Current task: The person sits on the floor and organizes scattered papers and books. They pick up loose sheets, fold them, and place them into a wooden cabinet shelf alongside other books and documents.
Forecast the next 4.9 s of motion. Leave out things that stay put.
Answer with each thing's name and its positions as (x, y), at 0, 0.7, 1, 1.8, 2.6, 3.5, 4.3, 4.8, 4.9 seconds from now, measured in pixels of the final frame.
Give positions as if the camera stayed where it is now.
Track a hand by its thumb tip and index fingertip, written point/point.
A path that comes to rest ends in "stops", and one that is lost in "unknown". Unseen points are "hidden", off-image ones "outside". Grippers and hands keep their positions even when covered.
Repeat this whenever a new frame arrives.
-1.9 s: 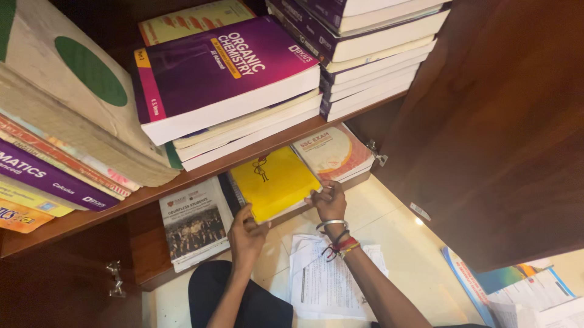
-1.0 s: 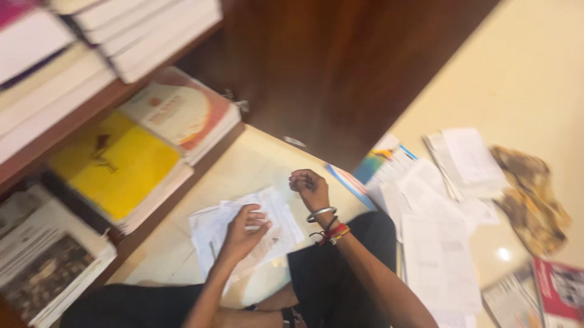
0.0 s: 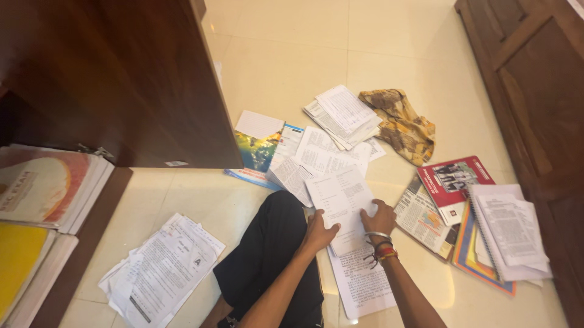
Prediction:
white printed question sheet: (345, 208) (326, 210) (260, 225) (65, 311) (42, 269) (59, 218) (69, 199) stops
stapled densely typed document: (365, 278) (365, 278) (365, 278) (365, 278) (365, 278) (365, 278) (365, 278) (363, 263) (363, 263)
left hand: (338, 227)/(321, 212) (324, 231)/(321, 210) (263, 249)/(255, 218) (139, 284)/(117, 261) (137, 286)/(123, 272) (106, 235)/(92, 228) (284, 219)/(285, 208) (352, 267)/(333, 250) (350, 267)/(330, 252)
right hand: (362, 211)/(374, 202) (355, 192)/(355, 192) (309, 198)/(307, 194) (191, 243)/(179, 222) (153, 216)/(146, 211) (169, 198)/(163, 189) (302, 187)/(298, 181) (384, 240)/(396, 231) (380, 248)/(397, 238)

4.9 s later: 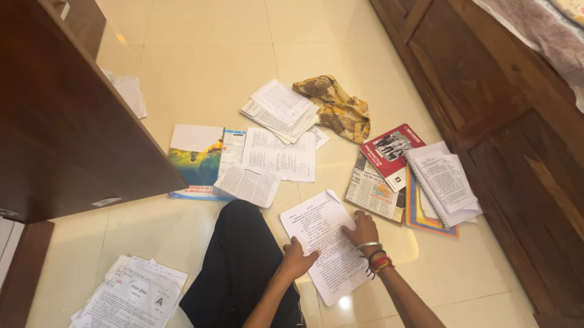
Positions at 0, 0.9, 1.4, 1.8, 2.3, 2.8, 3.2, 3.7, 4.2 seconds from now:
stapled densely typed document: (327, 246) (299, 224) (120, 274) outside outside outside outside outside outside
left hand: (318, 252)/(298, 242) (293, 230)/(295, 227) (160, 273)/(153, 261) (104, 313)/(85, 308) outside outside outside (179, 255)/(178, 247) (300, 207)/(290, 187)
right hand: (344, 228)/(356, 214) (320, 185)/(316, 176) (234, 225)/(218, 206) (168, 239)/(154, 234) (95, 272)/(81, 269) (87, 271)/(85, 250) (118, 258)/(104, 246) (217, 193)/(210, 190) (317, 184)/(314, 180)

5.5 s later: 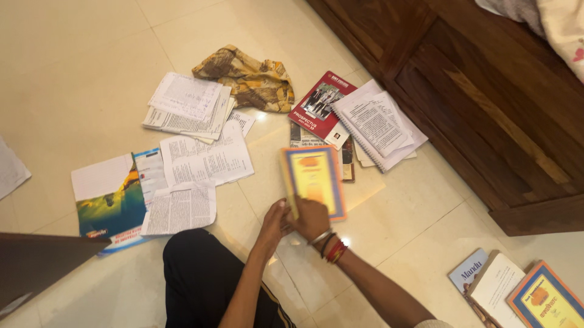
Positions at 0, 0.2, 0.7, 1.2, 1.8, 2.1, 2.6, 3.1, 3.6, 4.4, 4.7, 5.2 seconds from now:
yellow book with blue and orange border: (313, 182) (276, 189) (198, 201) (84, 305) outside outside outside outside stops
exam paper marked C: (182, 121) (182, 121) (182, 121) (182, 121) (182, 121) (182, 121) (182, 121) (182, 121) (182, 121) (182, 121) (153, 130) (86, 161)
white handwritten sheet: (186, 96) (186, 96) (186, 96) (186, 96) (186, 96) (186, 96) (186, 96) (186, 96) (186, 96) (186, 96) (186, 96) (141, 124)
left hand: (280, 204)/(285, 201) (264, 205)/(256, 193) (200, 230)/(175, 211) (136, 306)/(105, 293) outside outside outside outside (135, 236)/(105, 227) (212, 190)/(189, 176) (220, 198)/(196, 190) (190, 181)/(193, 181)
right hand: (288, 214)/(294, 199) (274, 212)/(277, 202) (236, 195)/(230, 179) (151, 250)/(127, 239) outside outside outside (51, 287)/(39, 283) (152, 198)/(149, 192) (211, 155)/(212, 147) (212, 155)/(212, 147) (181, 167)/(186, 163)

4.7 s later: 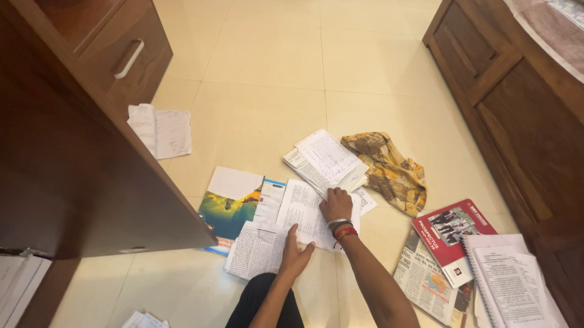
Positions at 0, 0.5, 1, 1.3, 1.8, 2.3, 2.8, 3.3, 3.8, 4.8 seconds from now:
exam paper marked C: (319, 170) (296, 191) (308, 233) (300, 252) (285, 252) (218, 294) outside outside outside outside
cream booklet with sketch on cover: hidden hidden hidden (274, 239) (257, 270) (250, 263) (242, 255) (242, 255) (242, 255) (213, 263)
white handwritten sheet: (328, 156) (319, 167) (313, 191) stops
left hand: (313, 243)/(295, 223) (303, 217)/(300, 216) (314, 239)/(301, 226) (292, 252)/(280, 239) (250, 257)/(252, 245) (224, 260)/(226, 249) (137, 298)/(132, 288) (82, 285)/(70, 284) (100, 278)/(99, 277) (232, 297)/(221, 267)
right hand: (324, 201)/(328, 194) (308, 204)/(313, 203) (327, 239)/(327, 228) (332, 235)/(335, 232) (323, 230)/(320, 222) (294, 233)/(285, 226) (220, 247)/(207, 229) (142, 209)/(131, 204) (122, 215)/(120, 204) (252, 216)/(248, 208)

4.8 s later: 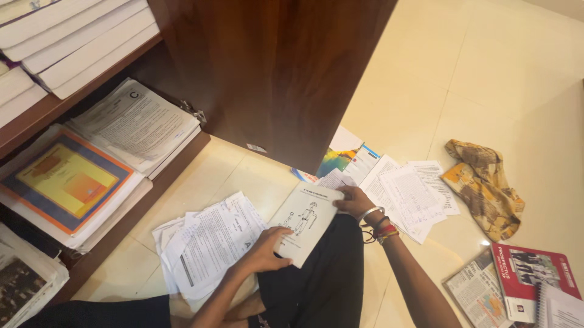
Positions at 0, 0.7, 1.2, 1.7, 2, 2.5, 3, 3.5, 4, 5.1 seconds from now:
cream booklet with sketch on cover: (304, 221) (288, 202) (209, 160) (204, 140) (208, 144) (185, 131) stops
left hand: (289, 263)/(290, 232) (263, 209)/(261, 191) (193, 175)/(182, 167) (193, 158)/(182, 151) (206, 175)/(197, 181) (306, 203)/(301, 187) (475, 314)/(475, 291) outside outside outside
right hand: (334, 202)/(332, 194) (311, 155)/(306, 142) (266, 162)/(265, 161) (236, 146)/(236, 141) (237, 154)/(235, 150) (371, 209)/(363, 199) outside outside outside outside

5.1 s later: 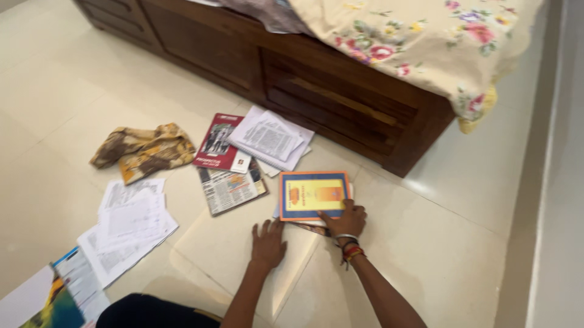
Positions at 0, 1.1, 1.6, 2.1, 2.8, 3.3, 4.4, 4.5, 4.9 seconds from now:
yellow book with blue and orange border: (314, 196) (194, 201) (150, 213) (28, 298) outside outside outside stops
white paperback book: (319, 219) (199, 224) (155, 203) stops
light blue Mandu booklet: (281, 216) hidden (189, 161) (189, 161) hidden hidden hidden hidden hidden
left hand: (285, 245)/(280, 220) (213, 227)/(193, 219) (186, 225)/(169, 225) (102, 304)/(76, 283) outside outside outside outside (67, 319)/(38, 322)
right hand: (318, 214)/(345, 202) (219, 206)/(235, 189) (190, 195)/(187, 187) (123, 248)/(100, 243) outside outside outside outside (82, 285)/(68, 283)

